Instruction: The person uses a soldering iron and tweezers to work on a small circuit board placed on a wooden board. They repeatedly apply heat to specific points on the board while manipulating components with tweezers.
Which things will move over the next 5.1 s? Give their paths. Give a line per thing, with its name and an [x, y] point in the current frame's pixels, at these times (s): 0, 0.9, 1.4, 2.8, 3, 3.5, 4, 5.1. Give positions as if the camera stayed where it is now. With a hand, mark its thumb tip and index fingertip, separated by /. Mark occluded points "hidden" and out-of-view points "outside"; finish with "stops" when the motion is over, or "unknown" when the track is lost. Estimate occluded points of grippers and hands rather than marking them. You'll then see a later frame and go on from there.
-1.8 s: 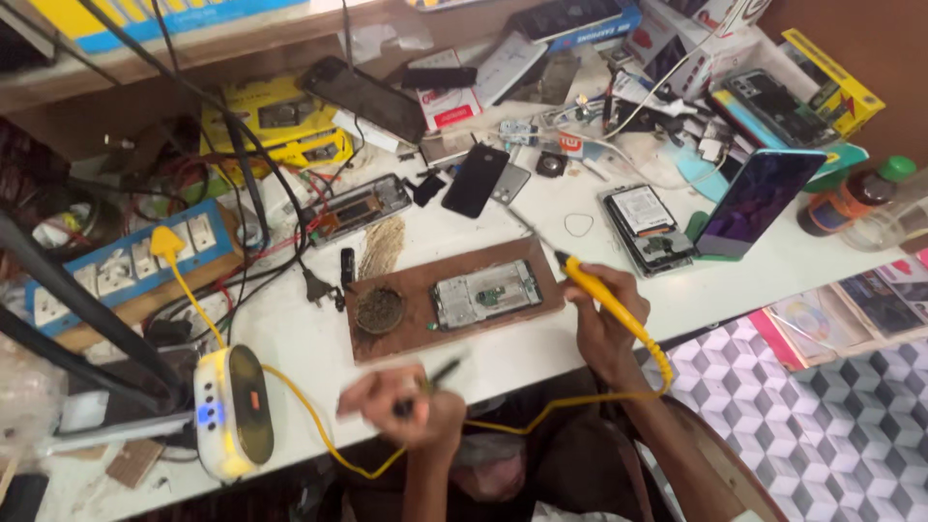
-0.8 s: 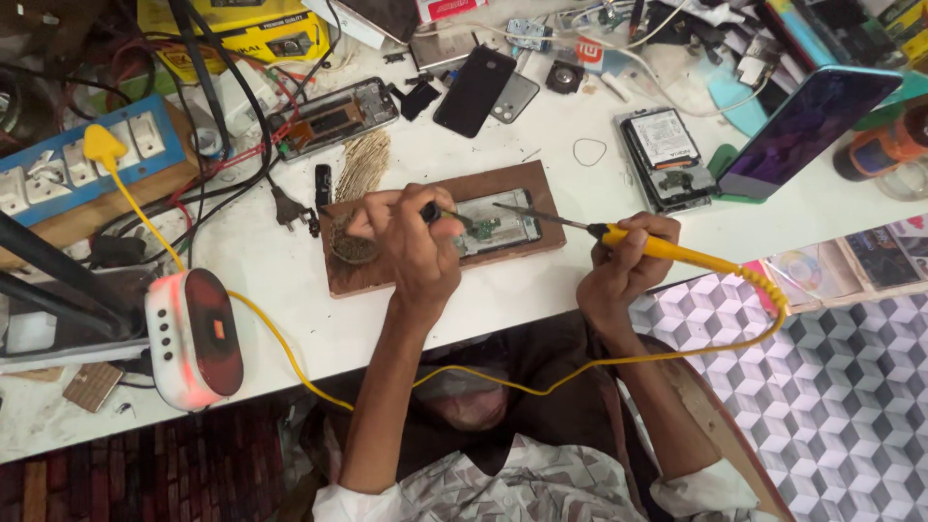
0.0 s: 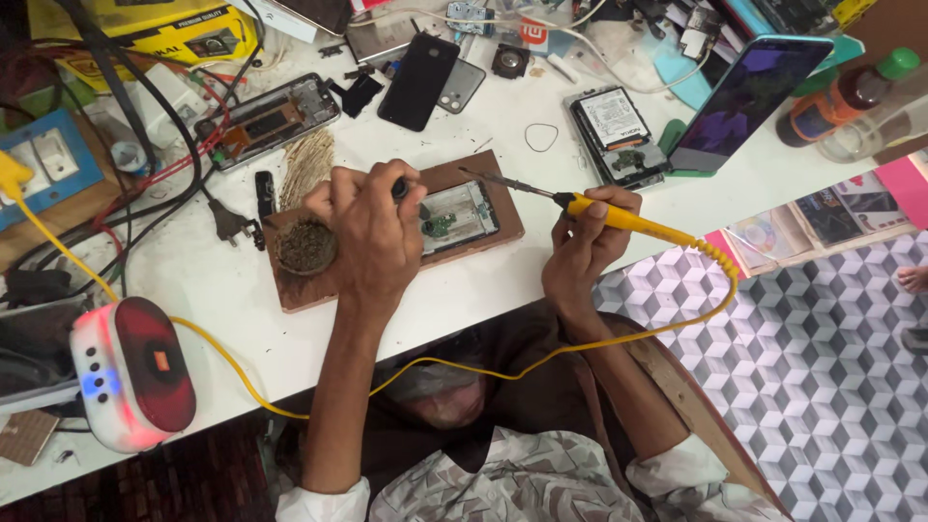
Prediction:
yellow soldering iron: [597, 212] [587, 196] [587, 198] [592, 217] [588, 213] [588, 216] [583, 217] [503, 131]
black and green precision screwdriver: [403, 190] [401, 206] [413, 196] [408, 203] [407, 202] [408, 205] [404, 206] [401, 212]
left hand: [429, 185]/[415, 176] [436, 209]/[405, 181] [443, 200]/[419, 172] [429, 188]/[409, 162] stops
right hand: [604, 203]/[596, 197] [580, 203]/[596, 183] [576, 199]/[589, 180] [591, 193]/[577, 207] [588, 193]/[575, 206] [589, 193]/[577, 207] [582, 194]/[570, 211] [472, 139]/[492, 155]

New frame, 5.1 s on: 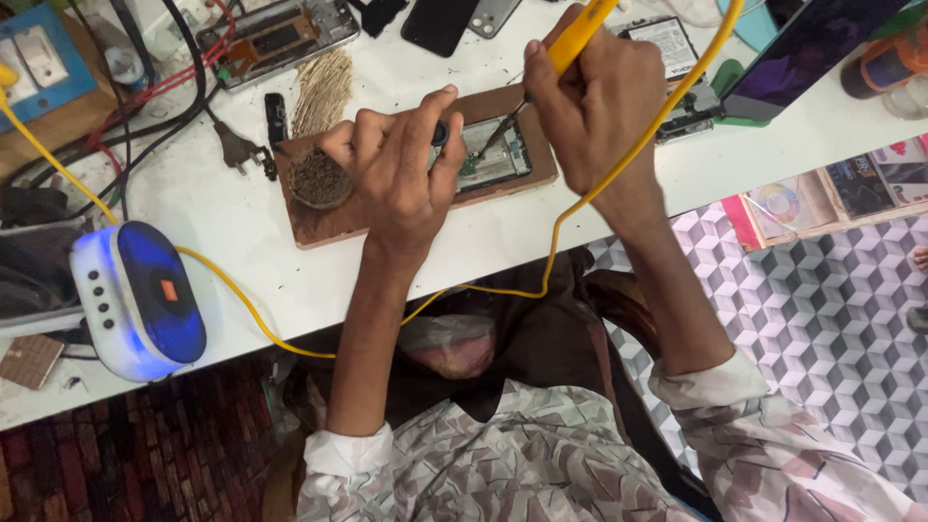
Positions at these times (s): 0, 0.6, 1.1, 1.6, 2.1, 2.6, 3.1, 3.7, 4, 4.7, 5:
yellow soldering iron: [571, 41] [562, 38] [623, 73] [655, 166] [635, 164] [634, 163] [658, 161] [661, 144] [655, 148] [646, 143] [639, 144]
black and green precision screwdriver: [439, 136] [445, 141] [448, 142] [447, 144] [449, 140] [451, 146] [482, 136] [437, 115] [449, 115] hidden hidden
left hand: [466, 113]/[450, 90] [471, 120]/[453, 95] [473, 119]/[455, 95] [472, 124]/[451, 91] [469, 115]/[448, 81] [471, 122]/[452, 90] [493, 136]/[513, 135] [444, 109]/[436, 70] [449, 100]/[444, 56] [468, 105]/[466, 67] [479, 107]/[467, 68]
right hand: [533, 49]/[553, 72] [525, 53]/[545, 72] [586, 62]/[585, 90] [673, 151]/[647, 160] [644, 139]/[622, 151] [642, 142]/[621, 155] [672, 141]/[642, 154] [675, 118]/[646, 133] [669, 122]/[644, 134] [655, 116]/[634, 135] [645, 119]/[627, 135]

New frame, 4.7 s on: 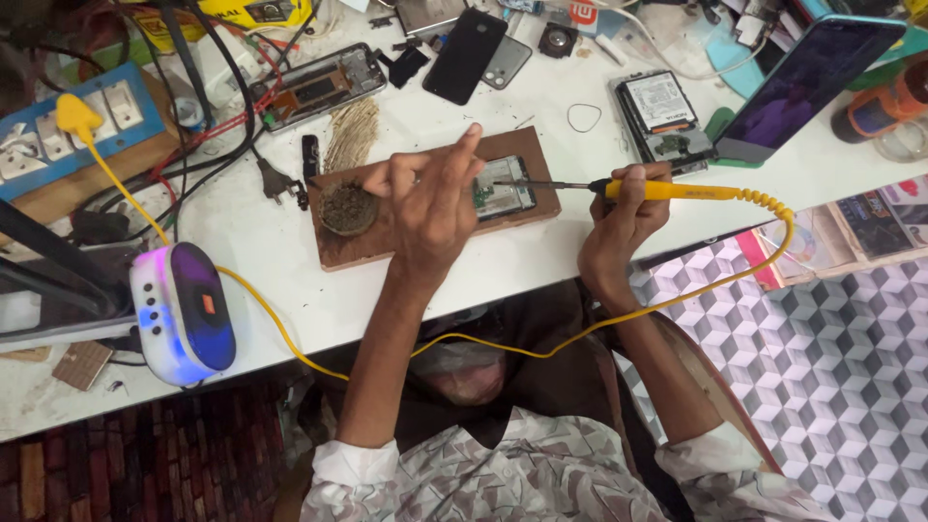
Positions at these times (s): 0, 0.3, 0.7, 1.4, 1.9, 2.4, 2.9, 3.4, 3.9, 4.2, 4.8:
yellow soldering iron: [638, 190] [632, 191] [630, 192] [614, 172] [560, 126] [553, 108] [552, 109] [540, 98] [582, 130] [593, 147] [600, 124]
right hand: [644, 167]/[627, 183] [636, 169]/[621, 183] [637, 171]/[621, 186] [595, 148]/[592, 172] [522, 126]/[537, 145] [512, 122]/[523, 125] [512, 115]/[529, 125] [501, 107]/[519, 116] [544, 133]/[557, 127] [553, 138]/[573, 144] [562, 114]/[568, 128]

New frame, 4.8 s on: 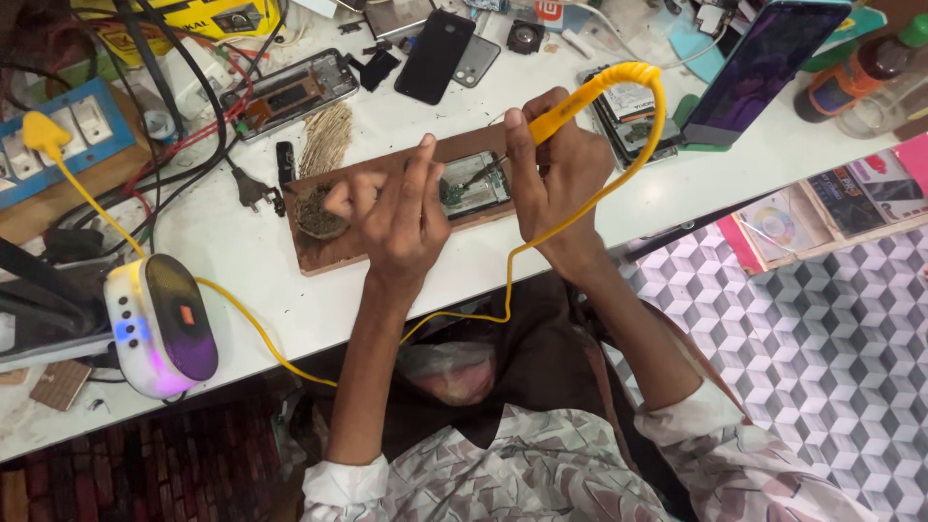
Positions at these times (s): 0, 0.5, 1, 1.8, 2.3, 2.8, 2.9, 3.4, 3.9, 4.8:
yellow soldering iron: [551, 120] [559, 148] [576, 166] [559, 190] [555, 197] [558, 198] [558, 194] [573, 179] [486, 94] [411, 127]
left hand: [442, 165]/[430, 139] [443, 170]/[434, 148] [441, 171]/[433, 150] [441, 174]/[431, 149] [436, 172]/[429, 149] [436, 170]/[426, 146] [436, 170]/[426, 147] [440, 174]/[423, 148] [438, 217]/[445, 192] [444, 219]/[457, 197]
right hand: [512, 112]/[522, 127] [531, 136]/[531, 154] [560, 158]/[583, 150] [532, 188]/[557, 175] [533, 193]/[545, 184] [530, 195]/[557, 179] [530, 194]/[558, 176] [552, 179]/[571, 165] [487, 92]/[477, 86] [393, 150]/[387, 130]

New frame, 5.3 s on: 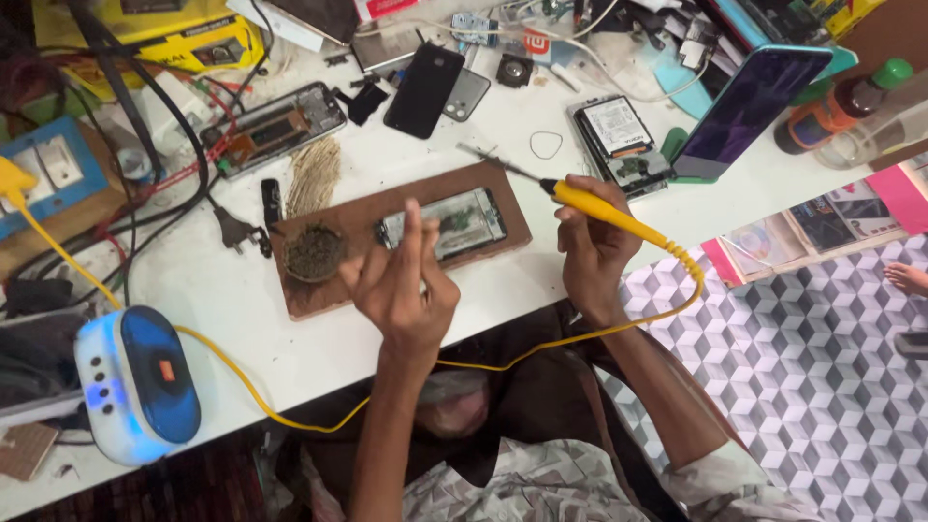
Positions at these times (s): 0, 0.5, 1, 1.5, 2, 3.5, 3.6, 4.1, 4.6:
yellow soldering iron: [583, 200] [604, 186] [599, 189] [600, 193] [606, 202] [610, 201] [611, 201] [613, 207] [611, 211]
black and green precision screwdriver: [413, 233] [396, 229] [403, 236] [406, 241] [398, 221] [410, 230] [424, 227] [406, 207] [391, 195]
small green circuit board: [455, 220] [455, 220] [455, 220] [455, 220] [455, 220] [442, 226] [441, 226] [438, 225] [430, 226]
left hand: [423, 234]/[409, 208] [391, 237]/[377, 215] [399, 233]/[397, 211] [408, 241]/[401, 221] [404, 223]/[393, 196] [418, 230]/[415, 205] [430, 229]/[433, 205] [417, 203]/[414, 177] [397, 190]/[395, 160]
right hand: [566, 205]/[575, 183] [588, 190]/[601, 168] [584, 193]/[597, 173] [585, 193]/[596, 176] [604, 202]/[602, 187] [617, 194]/[608, 187] [620, 192]/[610, 185] [615, 200]/[607, 194] [617, 203]/[604, 198]

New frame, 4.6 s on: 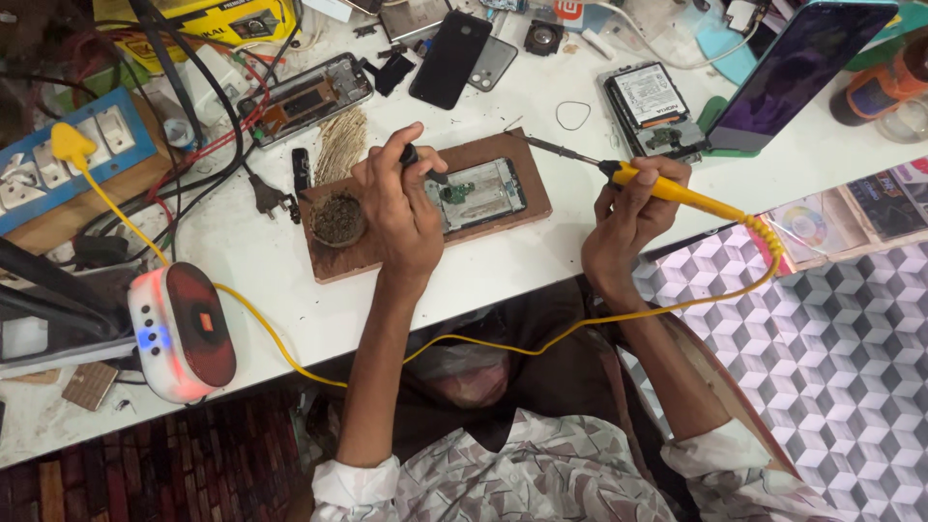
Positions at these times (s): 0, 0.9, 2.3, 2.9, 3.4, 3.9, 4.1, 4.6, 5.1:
yellow soldering iron: [645, 181] [593, 207] [598, 200] [599, 190] [542, 104] [496, 81] [501, 67] [484, 75] [492, 72]
black and green precision screwdriver: [416, 160] [447, 160] [432, 166] [432, 167] [436, 166] [437, 169] [436, 178] [432, 204] [427, 230]
left hand: [422, 155]/[421, 125] [437, 167]/[447, 123] [431, 156]/[435, 126] [430, 155]/[434, 124] [431, 159]/[437, 125] [439, 156]/[441, 128] [436, 163]/[445, 129] [434, 167]/[440, 130] [455, 267]/[456, 245]
right hand: [651, 173]/[639, 168] [593, 188]/[585, 195] [599, 179]/[587, 189] [587, 166]/[580, 178] [509, 97]/[512, 113] [463, 89]/[479, 95] [462, 80]/[475, 85] [444, 95]/[465, 98] [445, 106]/[469, 107]

